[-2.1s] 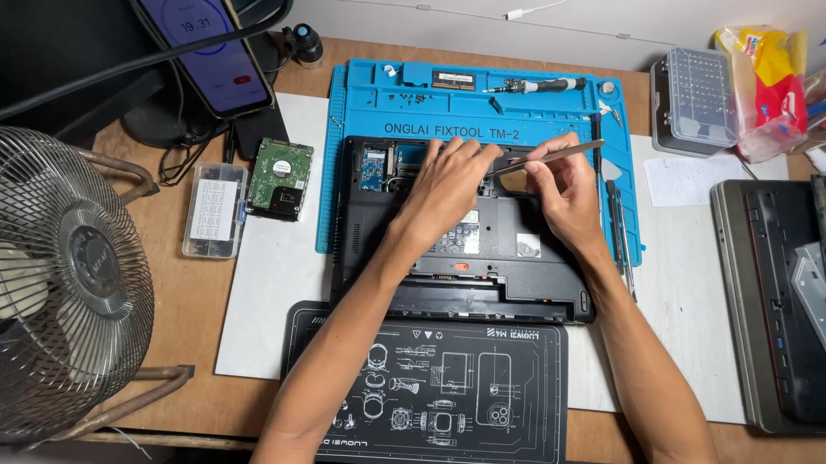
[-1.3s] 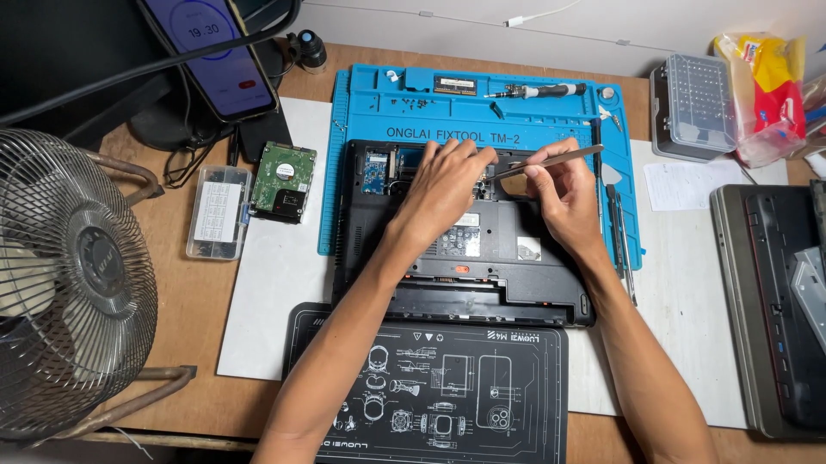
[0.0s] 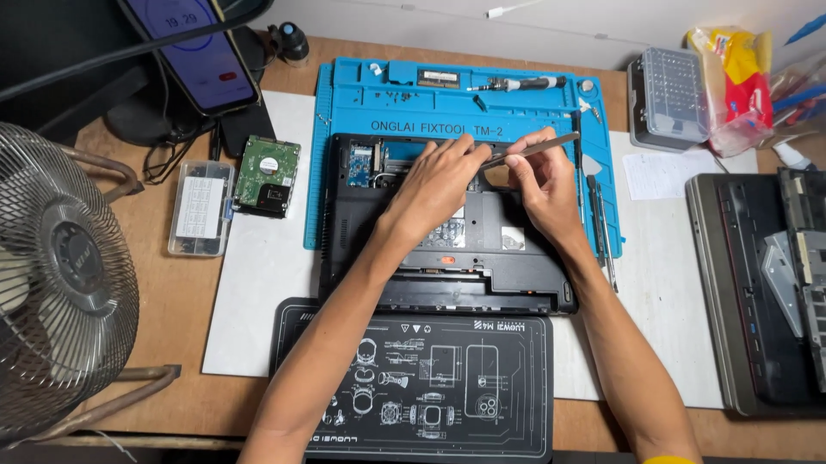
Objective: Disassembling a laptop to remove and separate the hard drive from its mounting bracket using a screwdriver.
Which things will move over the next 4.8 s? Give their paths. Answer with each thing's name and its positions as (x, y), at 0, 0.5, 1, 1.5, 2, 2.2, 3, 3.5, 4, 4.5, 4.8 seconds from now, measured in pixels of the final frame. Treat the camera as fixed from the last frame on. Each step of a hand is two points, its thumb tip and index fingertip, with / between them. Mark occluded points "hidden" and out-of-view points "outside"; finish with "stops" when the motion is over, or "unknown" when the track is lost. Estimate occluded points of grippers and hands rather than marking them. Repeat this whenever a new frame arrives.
metal tweezers: (529, 151) (526, 152) (526, 152) (525, 153) (529, 153) (537, 150) (510, 185) (507, 185) (518, 167) (522, 161) (523, 162)
left hand: (451, 175)/(490, 154) (440, 170)/(481, 150) (437, 177)/(474, 151) (443, 166)/(469, 155) stops
right hand: (509, 153)/(509, 148) (509, 154)/(508, 150) (506, 155)/(506, 150) (506, 155)/(506, 150) (514, 152)/(515, 145) (521, 145)/(523, 140) (484, 178)/(482, 180) (485, 176)/(481, 181) (501, 165)/(501, 166) (507, 159)/(506, 157) (507, 158)/(507, 158)

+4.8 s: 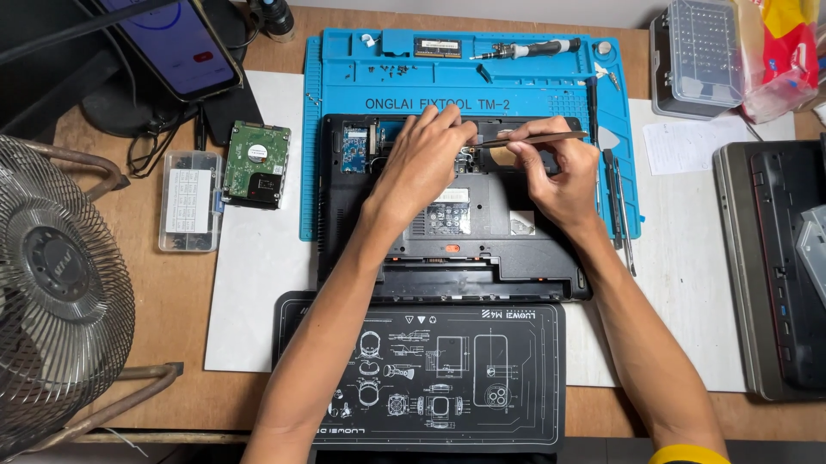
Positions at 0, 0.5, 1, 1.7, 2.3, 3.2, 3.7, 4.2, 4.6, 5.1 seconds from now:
metal tweezers: (532, 139) (528, 139) (529, 143) (560, 133) (578, 137) (495, 169) stops
left hand: (436, 152)/(472, 137) (439, 157)/(476, 137) (449, 155)/(479, 133) (458, 164)/(480, 143) (450, 155)/(461, 155) (439, 153)/(455, 156) (441, 158)/(451, 162) stops
right hand: (514, 136)/(514, 136) (512, 136)/(514, 134) (511, 139)/(512, 138) (543, 126)/(540, 123) (562, 128)/(554, 123) (509, 156)/(478, 152) stops

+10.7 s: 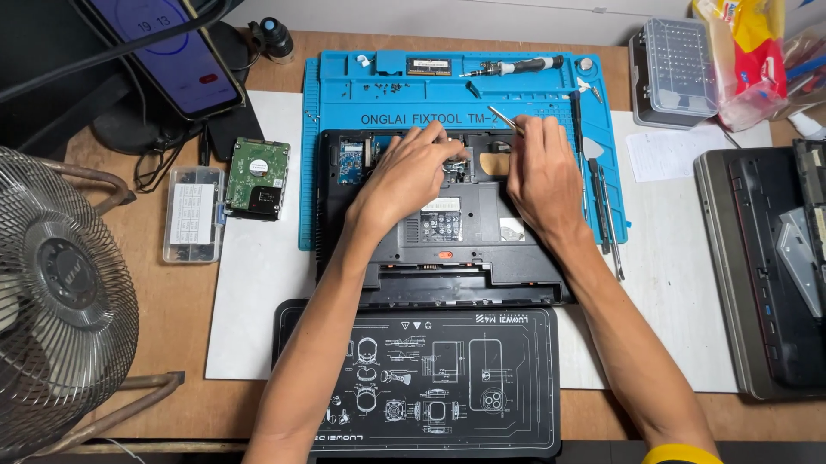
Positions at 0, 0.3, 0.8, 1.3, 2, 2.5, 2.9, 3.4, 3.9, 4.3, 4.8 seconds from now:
metal tweezers: (512, 125) (506, 127) (497, 130) (531, 130) (633, 167) (624, 157) stops
left hand: (436, 169)/(462, 158) (438, 180)/(463, 167) (428, 186)/(465, 168) (459, 170)/(480, 143) (461, 167)/(475, 153) (417, 150)/(430, 134) (416, 155)/(424, 154) (431, 170)/(432, 177) (433, 163)/(429, 168) (433, 162)/(427, 159) (439, 163)/(433, 159)
right hand: (519, 141)/(515, 126) (518, 143)/(507, 128) (508, 143)/(498, 130) (537, 140)/(528, 123) (630, 174)/(632, 162) (610, 165)/(612, 158) (592, 169)/(589, 163) (586, 172)/(582, 167) (584, 173)/(581, 167) (582, 174)/(578, 169) (577, 175)/(574, 169)

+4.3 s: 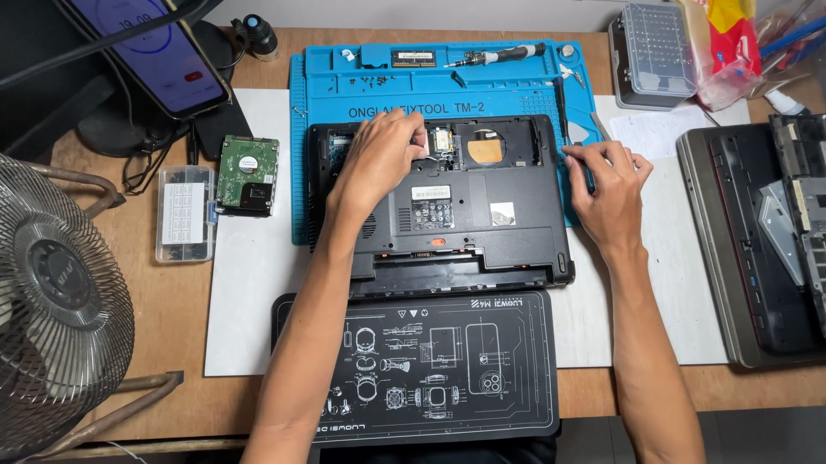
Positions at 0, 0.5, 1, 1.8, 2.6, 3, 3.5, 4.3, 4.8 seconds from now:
left hand: (421, 152)/(415, 150) (427, 154)/(421, 150) (411, 161)/(413, 176) (413, 164)/(416, 174) (415, 161)/(414, 173) (415, 155)/(423, 164) (422, 158)/(414, 173) (422, 163)/(410, 178) (421, 163)/(410, 180)
right hand: (567, 157)/(563, 153) (562, 158)/(559, 153) (563, 160)/(559, 154) (564, 158)/(560, 152) (619, 161)/(624, 152) (593, 184)/(593, 168) (562, 179)/(564, 160) (567, 169)/(571, 157) (605, 152)/(598, 147)

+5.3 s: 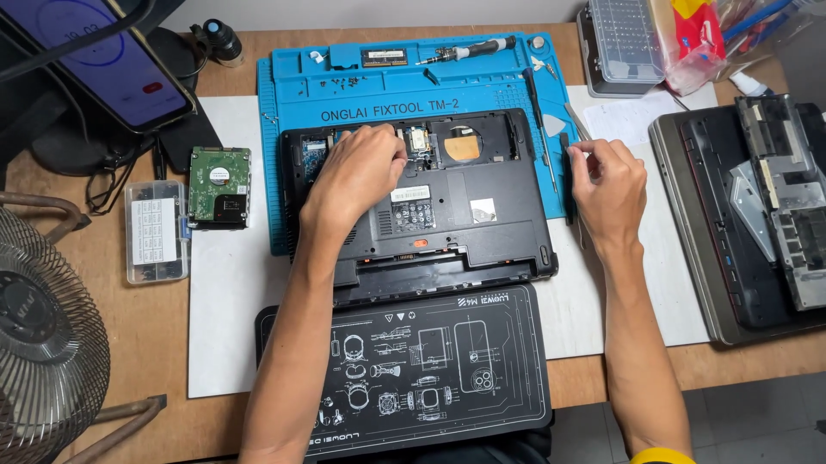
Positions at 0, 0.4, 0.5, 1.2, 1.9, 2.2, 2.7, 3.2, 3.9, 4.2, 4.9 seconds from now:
metal tweezers: (582, 131) (584, 136) (585, 139) (611, 116) (503, 109) (462, 95) (460, 97) (462, 104) (460, 113) (458, 118) (460, 121)
right hand: (573, 150)/(575, 152) (605, 151)/(605, 150) (619, 149)/(614, 148) (632, 143)/(629, 117) (482, 126)/(494, 105) (454, 109)/(463, 88) (447, 114)/(459, 93) (445, 119)/(457, 109) (445, 130)/(455, 114) (443, 136)/(451, 119) (447, 137)/(454, 119)

